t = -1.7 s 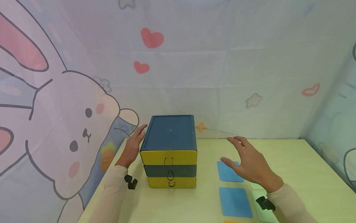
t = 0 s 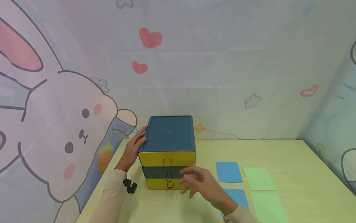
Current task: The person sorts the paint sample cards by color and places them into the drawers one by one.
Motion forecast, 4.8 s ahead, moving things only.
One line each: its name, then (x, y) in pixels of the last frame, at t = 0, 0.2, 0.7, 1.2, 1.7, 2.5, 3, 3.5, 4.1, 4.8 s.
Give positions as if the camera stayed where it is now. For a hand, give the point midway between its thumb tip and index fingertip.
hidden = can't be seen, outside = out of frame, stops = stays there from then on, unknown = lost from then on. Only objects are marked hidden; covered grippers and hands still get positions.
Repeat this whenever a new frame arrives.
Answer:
yellow drawer with loop handle: (167, 159) (167, 159) (167, 159) (165, 162) (163, 171) (161, 189) stops
blue paint sample card: (237, 199) (237, 199) (237, 199) (237, 199) (237, 199) (237, 199) (237, 199) (237, 199) (230, 204) (235, 207)
right hand: (180, 171) (173, 168) (163, 161) (159, 164) (156, 176) (153, 200) (152, 212) (186, 217) (226, 190) (222, 195)

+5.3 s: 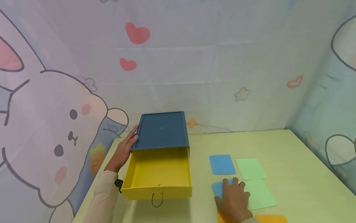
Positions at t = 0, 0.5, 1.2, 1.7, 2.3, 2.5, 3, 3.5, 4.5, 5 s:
blue paint sample card: (227, 192) (222, 185) (217, 165) (193, 158) (166, 168) (163, 169) (160, 168) (162, 171) (168, 170) (168, 170)
right hand: (217, 186) (213, 178) (208, 163) (188, 160) (162, 169) (160, 168) (156, 166) (158, 168) (156, 161) (197, 134)

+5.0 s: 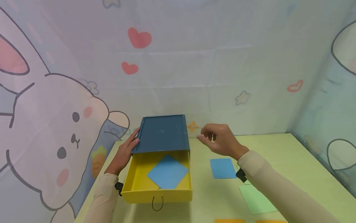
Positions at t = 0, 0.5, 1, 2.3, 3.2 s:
blue paint sample card: (223, 168) (223, 168) (221, 167) (214, 153) hidden
right hand: (197, 137) (206, 149) (214, 165) (207, 154) unknown

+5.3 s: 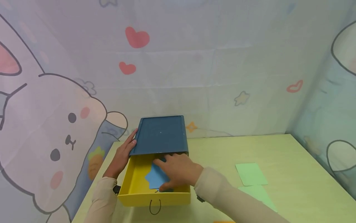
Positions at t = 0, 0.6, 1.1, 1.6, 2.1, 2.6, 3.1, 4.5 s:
yellow drawer with loop handle: (155, 194) (155, 194) (155, 194) (155, 194) (155, 194) (156, 187) (157, 177) (160, 160)
blue paint sample card: (164, 174) (165, 173) (165, 173) (165, 173) (165, 173) (166, 170) (166, 164) hidden
right hand: (156, 172) (157, 170) (154, 196) unknown

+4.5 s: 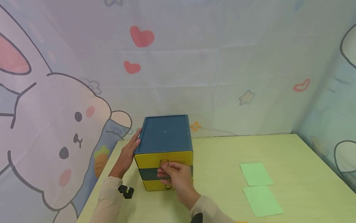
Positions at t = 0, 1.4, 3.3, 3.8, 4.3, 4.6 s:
dark blue drawer with loop handle: (156, 174) (165, 180) (166, 205) stops
orange paint sample card: outside outside outside outside (230, 218) (229, 214)
right hand: (161, 162) (164, 183) unknown

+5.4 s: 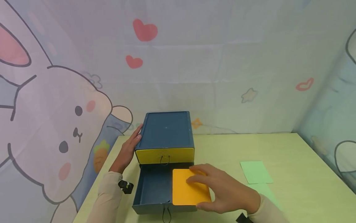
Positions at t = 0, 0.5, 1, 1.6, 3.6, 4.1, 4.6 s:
orange paint sample card: (191, 187) (169, 184) stops
orange paint sample card: hidden hidden hidden hidden (272, 222) (273, 217) (274, 212)
right hand: (189, 189) (169, 183) (166, 182) (168, 183) outside unknown

